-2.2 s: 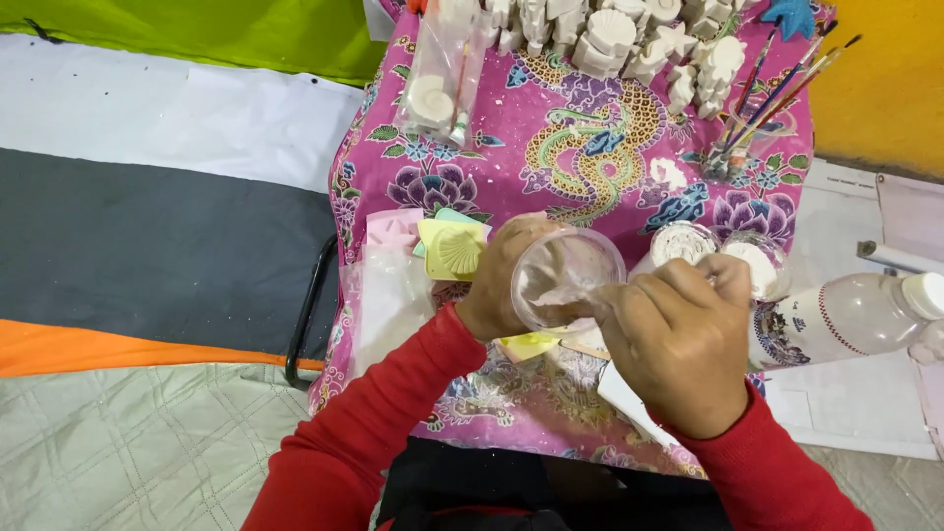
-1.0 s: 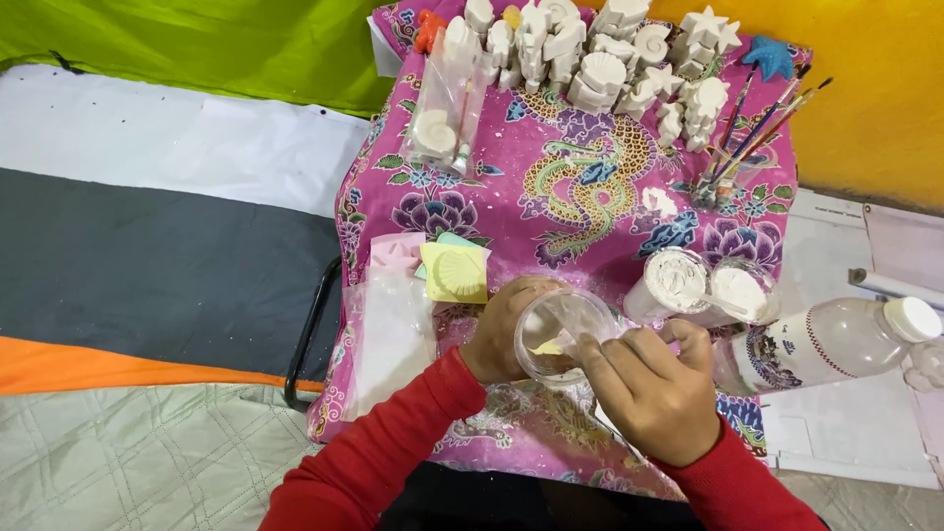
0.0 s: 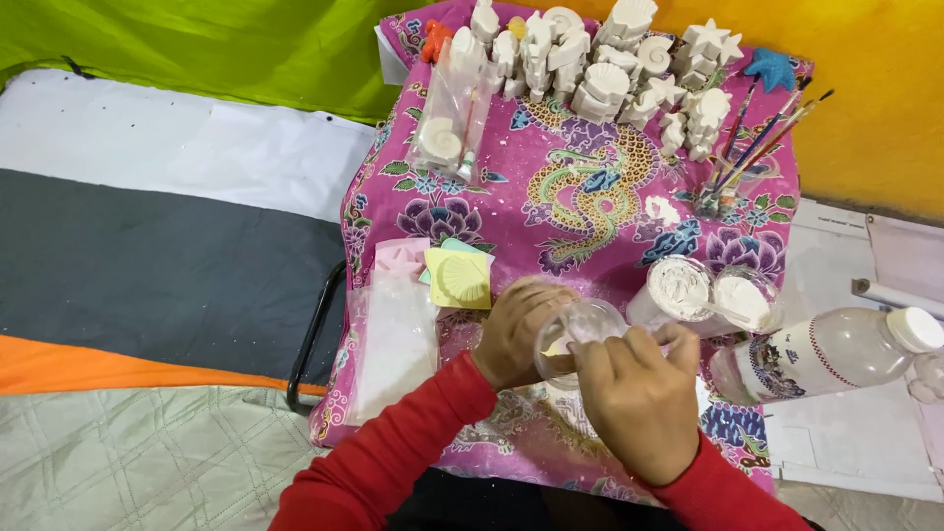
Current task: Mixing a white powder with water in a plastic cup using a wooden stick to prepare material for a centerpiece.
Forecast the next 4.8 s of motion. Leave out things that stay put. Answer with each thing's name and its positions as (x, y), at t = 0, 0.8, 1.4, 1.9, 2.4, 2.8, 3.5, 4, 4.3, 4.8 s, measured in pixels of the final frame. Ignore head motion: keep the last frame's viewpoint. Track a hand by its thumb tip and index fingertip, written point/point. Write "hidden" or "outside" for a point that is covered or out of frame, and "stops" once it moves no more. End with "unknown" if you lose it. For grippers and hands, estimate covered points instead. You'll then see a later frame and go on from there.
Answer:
clear plastic mixing cup: (577, 341) (562, 324) (559, 330) (556, 323) (556, 317) (555, 315) (554, 314) (565, 332) (561, 329) (539, 297)
clear plastic spoon: (569, 336) (562, 342) (555, 338) (552, 341) (559, 315) (556, 311) (548, 324) (564, 320) (574, 323) (551, 303)
left hand: (578, 328)/(565, 303) (577, 352)/(556, 285) (577, 360)/(549, 290) (571, 354)/(550, 281) (573, 352)/(549, 279) (577, 347)/(552, 277) (575, 345)/(548, 274) (571, 337)/(559, 299) (583, 347)/(547, 296) (558, 329)/(519, 258)
right hand: (579, 331)/(602, 374) (580, 338)/(592, 337) (561, 324)/(574, 325) (558, 334)/(565, 328) (565, 314)/(573, 315) (569, 309)/(568, 312) (557, 316)/(558, 320) (571, 318)/(580, 330) (595, 324)/(591, 335) (568, 294)/(575, 305)

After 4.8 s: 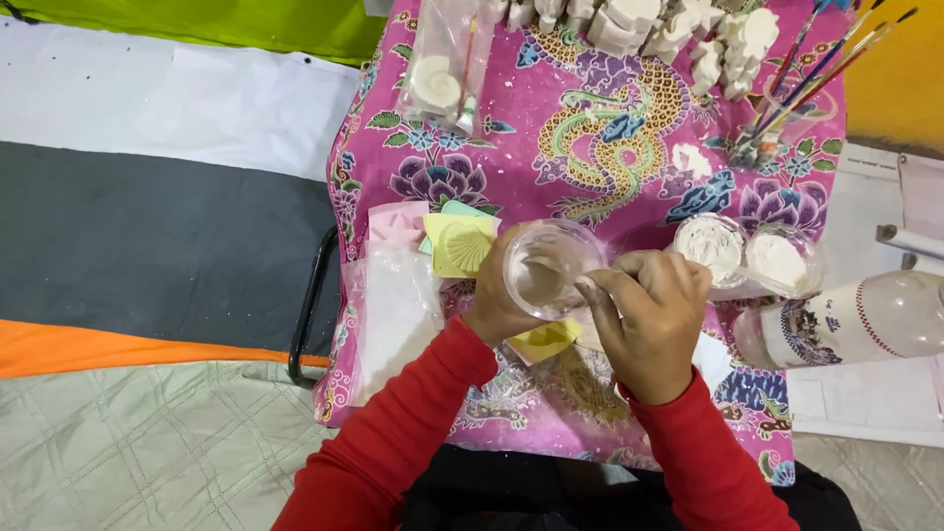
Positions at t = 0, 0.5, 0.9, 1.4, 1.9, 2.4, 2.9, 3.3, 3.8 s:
clear plastic mixing cup: (553, 270) (557, 270) (558, 272) (562, 279) (513, 250) (386, 220) (365, 207) (384, 207) (433, 217)
clear plastic spoon: (569, 280) (570, 280) (571, 278) (569, 284) (519, 266) (379, 239) (372, 245) (389, 246) (433, 254)
yellow rectangular silicone mold: (543, 338) (543, 338) (543, 338) (543, 338) (543, 338) (524, 328) (523, 246) (557, 262) (571, 291)
left hand: (574, 304)/(530, 225) (574, 304)/(538, 229) (578, 306)/(544, 231) (587, 316)/(556, 235) (551, 288)/(494, 201) (446, 233)/(339, 205) (426, 198)/(326, 185) (442, 207)/(334, 187) (487, 226)/(389, 188)
right hand: (588, 270)/(596, 282) (581, 265)/(594, 281) (582, 269)/(592, 283) (577, 266)/(587, 282) (628, 294)/(634, 257) (540, 347)/(538, 345) (525, 273)/(528, 271) (552, 290)/(558, 293) (596, 313)/(587, 306)

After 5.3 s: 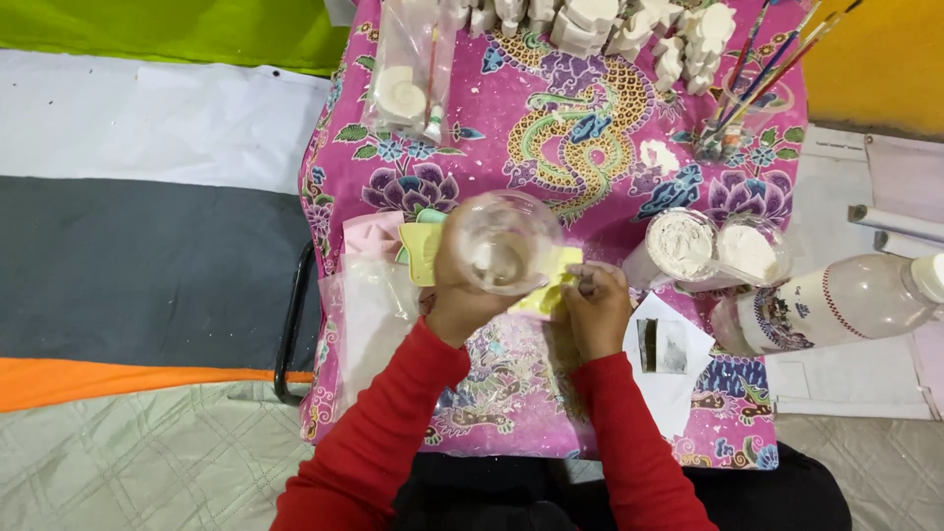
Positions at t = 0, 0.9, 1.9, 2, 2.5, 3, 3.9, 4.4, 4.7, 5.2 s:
clear plastic mixing cup: (504, 245) (521, 289) (528, 281) (529, 281) (530, 280) (528, 283) (529, 276) (525, 268) (522, 264) (470, 251)
clear plastic spoon: (491, 273) (523, 327) (527, 321) (527, 314) (533, 297) (553, 299) (559, 293) (564, 277) (577, 267) (630, 270)
left hand: (540, 276)/(495, 203) (549, 307)/(509, 247) (533, 283)/(517, 262) (537, 284)/(515, 260) (543, 285)/(515, 262) (549, 307)/(511, 262) (544, 288)/(520, 248) (548, 284)/(504, 238) (544, 281)/(495, 235) (514, 270)/(440, 218)
right hand: (565, 290)/(572, 270) (547, 365)/(560, 320) (517, 345)/(519, 310) (528, 331)/(525, 309) (549, 308)/(545, 297) (593, 300)/(576, 290) (610, 299)/(595, 292) (634, 284)/(619, 279) (651, 276)/(635, 271) (710, 280)/(693, 282)

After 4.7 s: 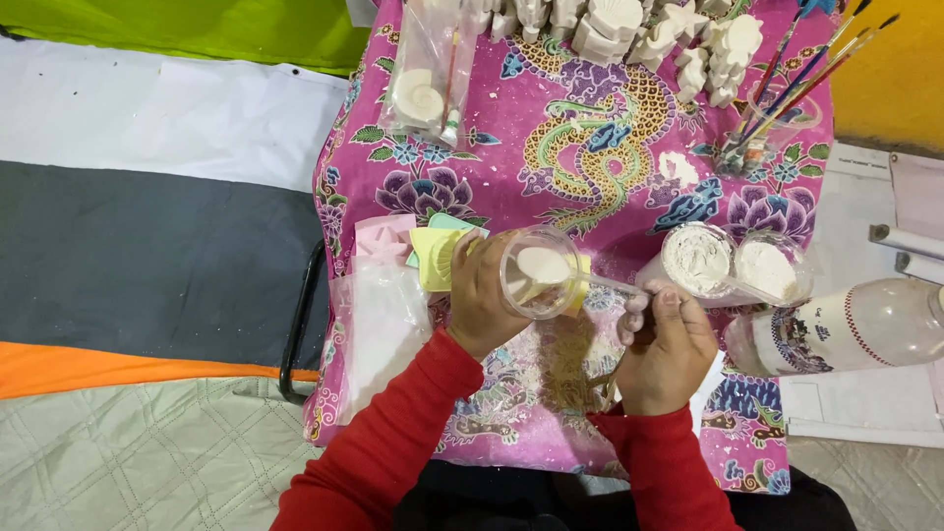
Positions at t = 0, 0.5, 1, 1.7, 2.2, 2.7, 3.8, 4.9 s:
clear plastic mixing cup: (537, 273) (485, 257) (479, 255) (483, 255) (487, 257) (500, 265) (557, 309) (484, 256)
clear plastic spoon: (593, 279) (648, 284) (616, 295) (583, 306) (575, 321) (606, 300) (587, 326) (636, 307)
left hand: (559, 292)/(511, 242) (528, 279)/(457, 223) (524, 272)/(439, 228) (527, 272)/(446, 226) (529, 278)/(450, 226) (536, 285)/(463, 229) (573, 324)/(552, 281) (526, 280)/(446, 225)
right hand: (669, 292)/(653, 285) (732, 299)/(714, 300) (687, 305)/(671, 301) (622, 321)/(604, 318) (609, 346)/(595, 343) (657, 325)/(635, 323) (631, 341)/(620, 333) (710, 328)/(697, 323)

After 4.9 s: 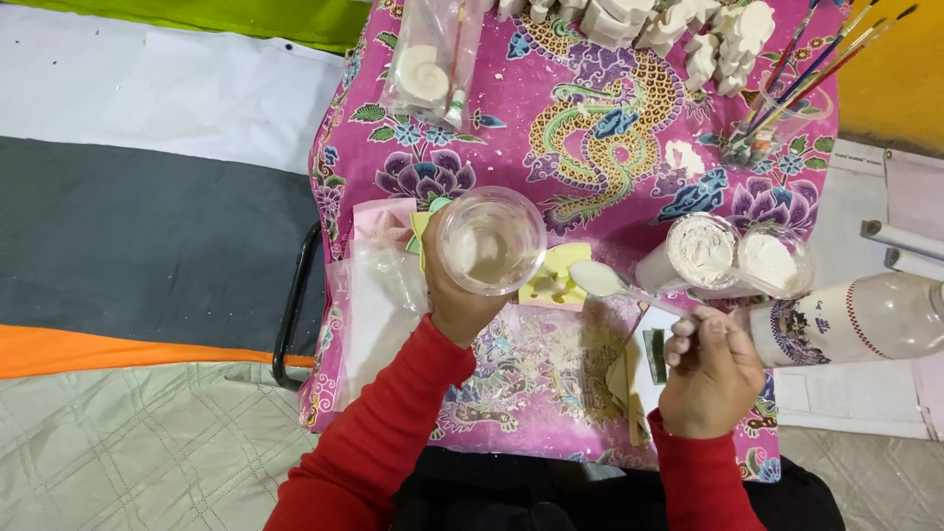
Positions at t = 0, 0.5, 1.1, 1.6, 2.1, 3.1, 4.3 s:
clear plastic mixing cup: (490, 242) (494, 245) (512, 253) (552, 290) (558, 287) (500, 242) (521, 258)
clear plastic spoon: (640, 296) (627, 293) (635, 289) (578, 309) (586, 307) (628, 301) (666, 300)
left hand: (531, 267)/(452, 209) (530, 261)/(453, 207) (546, 275)/(476, 214) (565, 293)/(548, 262) (571, 299)/(559, 257) (537, 264)/(460, 206) (553, 273)/(492, 221)
right hand: (715, 318)/(701, 314) (686, 307)/(670, 306) (702, 312)/(688, 307) (605, 332)/(592, 322) (629, 317)/(616, 309) (704, 321)/(691, 316) (740, 333)/(728, 331)

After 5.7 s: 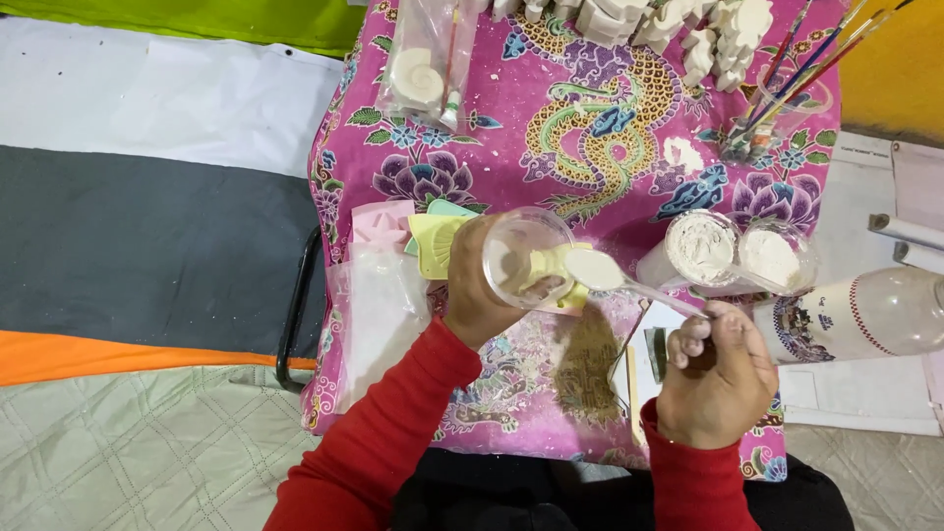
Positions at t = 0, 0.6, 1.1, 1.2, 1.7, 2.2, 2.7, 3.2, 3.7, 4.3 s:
clear plastic mixing cup: (528, 260) (499, 237) (499, 240) (500, 240) (527, 270) (555, 295) (561, 312) (561, 308) (565, 307) (569, 318)
clear plastic spoon: (646, 292) (619, 304) (609, 305) (602, 306) (637, 296) (581, 311) (552, 321) (577, 321) (599, 304) (583, 324)
left hand: (557, 282)/(496, 219) (542, 263)/(465, 205) (544, 267)/(466, 207) (545, 267)/(466, 208) (557, 301)/(510, 223) (575, 332)/(550, 247) (579, 337)/(567, 266) (579, 337)/(562, 261) (581, 341)/(558, 261) (589, 337)/(576, 276)
right hand: (728, 316)/(713, 310) (691, 321)/(679, 316) (651, 328)/(640, 326) (637, 331)/(624, 330) (722, 331)/(706, 328) (620, 333)/(602, 324) (567, 331)/(563, 323) (612, 343)/(589, 329) (637, 331)/(621, 330) (604, 318)/(600, 311)

